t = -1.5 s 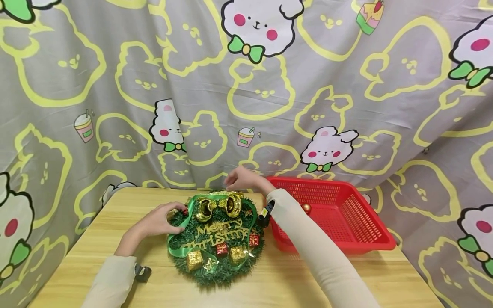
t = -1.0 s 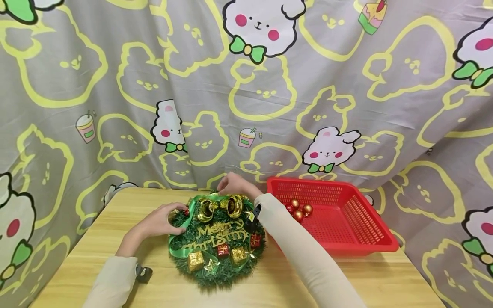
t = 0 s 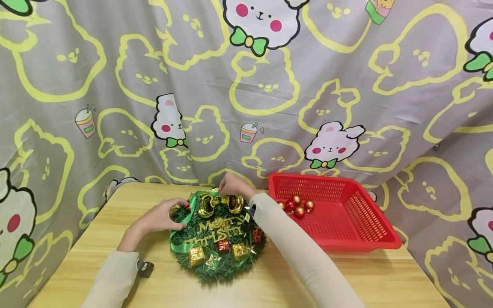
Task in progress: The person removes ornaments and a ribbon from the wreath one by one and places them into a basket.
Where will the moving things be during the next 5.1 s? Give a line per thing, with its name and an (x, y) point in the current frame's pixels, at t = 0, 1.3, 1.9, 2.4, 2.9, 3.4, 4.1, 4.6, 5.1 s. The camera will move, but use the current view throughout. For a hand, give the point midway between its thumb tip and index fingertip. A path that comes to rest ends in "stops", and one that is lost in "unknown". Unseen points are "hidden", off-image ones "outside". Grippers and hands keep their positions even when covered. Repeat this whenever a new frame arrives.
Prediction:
green ribbon: (202, 193) (220, 183) (231, 183) (237, 179) (229, 172) (222, 161) (240, 167) (264, 171) (274, 187)
right hand: (220, 197) (233, 172) (251, 173) (257, 166) (241, 150) (238, 132) (263, 140) (283, 134) (299, 143)

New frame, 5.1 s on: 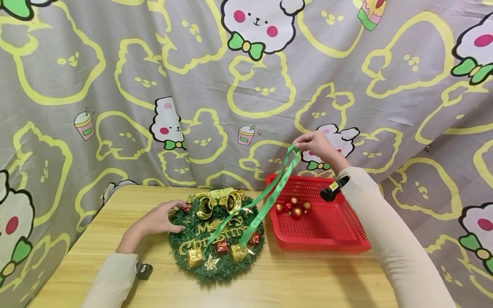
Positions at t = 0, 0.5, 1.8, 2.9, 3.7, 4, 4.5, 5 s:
green ribbon: (271, 188) (285, 191) (338, 184) (315, 190) (306, 210) (307, 214) stops
right hand: (296, 145) (321, 148) (373, 152) (316, 167) (310, 199) (314, 206) (315, 211) (318, 213)

